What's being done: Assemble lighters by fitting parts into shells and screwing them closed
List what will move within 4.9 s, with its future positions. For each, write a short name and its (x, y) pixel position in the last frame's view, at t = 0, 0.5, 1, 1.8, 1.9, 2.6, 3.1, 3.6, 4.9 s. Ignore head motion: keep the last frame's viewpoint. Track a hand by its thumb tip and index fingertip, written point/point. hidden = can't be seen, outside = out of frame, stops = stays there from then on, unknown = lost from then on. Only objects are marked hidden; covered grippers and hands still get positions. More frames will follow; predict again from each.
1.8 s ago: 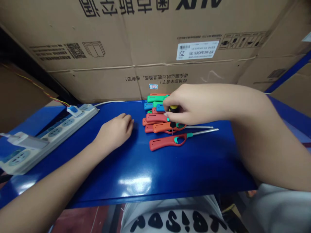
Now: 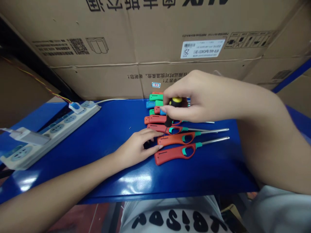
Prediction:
black and yellow screwdriver: (172, 113) (164, 119) (162, 121) hidden hidden (158, 121) stops
orange utility lighter: (178, 138) (179, 140) (178, 140) (173, 143) (174, 142) (176, 140) stops
left hand: (162, 146)/(165, 136) (162, 147)/(166, 138) (169, 168)/(170, 132) (167, 162)/(168, 137) (167, 161)/(169, 136) (170, 160)/(170, 128) (169, 159)/(169, 136) (170, 157)/(170, 135) (161, 147)/(168, 138)
right hand: (168, 111)/(183, 113) (156, 119)/(172, 120) (148, 120)/(165, 120) (149, 121)/(147, 120) (147, 120)/(148, 116) (146, 120)/(147, 117) (147, 120)/(150, 116) (148, 119)/(151, 115) (147, 118)/(146, 113)

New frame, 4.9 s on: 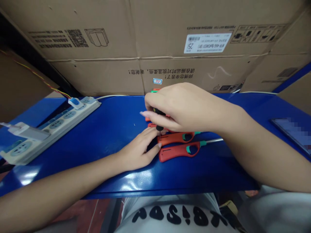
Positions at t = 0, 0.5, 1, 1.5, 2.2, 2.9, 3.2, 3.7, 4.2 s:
black and yellow screwdriver: (159, 117) (160, 117) (156, 118) (158, 118) (156, 116) (157, 116) (156, 115) (155, 115) (182, 101)
orange utility lighter: (178, 137) (178, 138) (179, 138) (178, 138) (170, 140) (171, 140) (170, 140) (170, 140) (179, 138)
left hand: (162, 144)/(169, 135) (163, 144)/(167, 136) (163, 145)/(164, 137) (163, 144)/(164, 138) (163, 144)/(162, 139) (163, 144)/(162, 139) (163, 144)/(161, 139) (163, 145)/(161, 139) (161, 140)/(160, 142)
right hand: (148, 114)/(148, 109) (149, 115)/(150, 109) (146, 120)/(147, 110) (147, 119)/(148, 110) (149, 119)/(146, 110) (152, 116)/(148, 109) (151, 118)/(145, 109) (147, 120)/(146, 112) (178, 99)/(183, 100)

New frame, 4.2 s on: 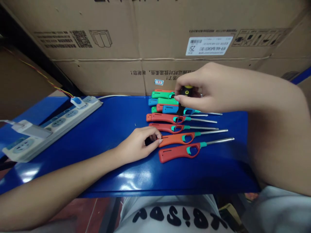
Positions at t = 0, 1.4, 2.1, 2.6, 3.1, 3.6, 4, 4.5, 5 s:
black and yellow screwdriver: (183, 102) hidden (167, 108) (166, 107) (157, 107) (159, 106) (157, 111) (151, 109) (157, 113)
red utility lighter: (170, 128) (170, 128) (170, 128) (178, 130) (173, 132) (174, 132) (175, 132) (175, 133) (176, 131)
left hand: (161, 140)/(160, 142) (140, 117)/(134, 125) (141, 116)/(138, 120) (162, 134)/(165, 125) (161, 137)/(164, 129) (161, 137)/(163, 129) stops

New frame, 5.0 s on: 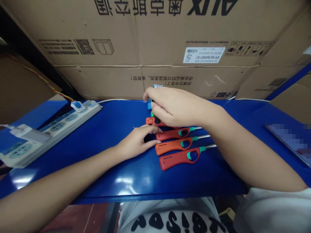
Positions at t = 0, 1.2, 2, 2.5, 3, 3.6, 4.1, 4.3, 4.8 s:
right hand: (148, 105)/(150, 105) (147, 113)/(148, 108) (148, 111)/(149, 109) (148, 108)/(149, 107) (146, 109)/(149, 108) (147, 111)/(151, 110) (147, 114)/(149, 110) stops

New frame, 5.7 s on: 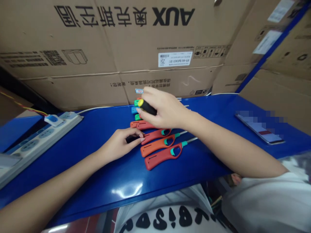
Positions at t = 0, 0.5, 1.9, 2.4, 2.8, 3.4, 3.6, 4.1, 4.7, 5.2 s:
black and yellow screwdriver: (148, 108) (171, 130) (185, 128) (213, 100) (220, 101) (213, 97) (190, 107) (176, 118) (177, 122) (161, 110)
red utility lighter: (167, 155) (167, 155) (170, 141) (203, 107) (209, 105) (210, 106) (213, 106) stops
orange utility lighter: (160, 144) (160, 144) (164, 134) (200, 102) (208, 100) (204, 102) (209, 102) stops
red utility lighter: (157, 135) (156, 135) hidden (201, 99) (209, 98) (203, 97) (209, 99) stops
red utility lighter: (150, 125) (150, 125) (150, 125) (150, 125) (150, 125) (159, 127) (159, 128) (159, 136) (164, 145) (165, 144)
orange utility lighter: (134, 125) (134, 125) (134, 125) (134, 125) (134, 125) (148, 122) (148, 123) (148, 123) (162, 133) (165, 135)
blue utility lighter: hidden (160, 115) (160, 115) (160, 115) (160, 115) (160, 115) (160, 115) (161, 117) (162, 124) (158, 125)
left hand: (144, 139)/(143, 140) (145, 136)/(142, 140) (126, 125)/(116, 133) (127, 125)/(119, 132) unknown
right hand: (141, 109)/(144, 108) (170, 132)/(170, 132) (183, 134)/(184, 135) (212, 104)/(207, 102) (218, 106)/(213, 103) (210, 100)/(205, 99) (185, 109)/(181, 107) (174, 119)/(169, 118) (175, 124)/(169, 122) (154, 114)/(154, 111)

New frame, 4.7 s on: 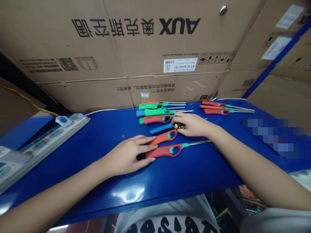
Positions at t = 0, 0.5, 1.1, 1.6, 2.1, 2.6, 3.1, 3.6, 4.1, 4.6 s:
black and yellow screwdriver: (180, 126) (165, 116) (150, 125) (148, 131) (147, 137) (149, 139) (151, 133) (150, 136) (149, 137) (148, 135)
red utility lighter: (167, 151) (170, 149) (170, 150) (167, 153) (158, 156) (159, 153) (163, 153) (165, 153) (165, 148) (156, 155)
orange utility lighter: (165, 137) (167, 140) (159, 142) stops
left hand: (152, 159)/(159, 148) (160, 158)/(162, 138) (156, 160)/(155, 149) (155, 159)/(158, 151) (155, 159)/(156, 151) (155, 159)/(158, 151) (154, 160)/(156, 149) (154, 159)/(155, 149) (154, 159)/(156, 151) (154, 159)/(155, 154)
right hand: (178, 128)/(173, 127) (157, 119)/(158, 116) (141, 122)/(143, 121) (128, 130)/(148, 125) (136, 138)/(143, 131) (142, 129)/(142, 128) (141, 133)/(144, 130) (139, 139)/(143, 133) (142, 141)/(142, 136) (143, 136)/(141, 129)

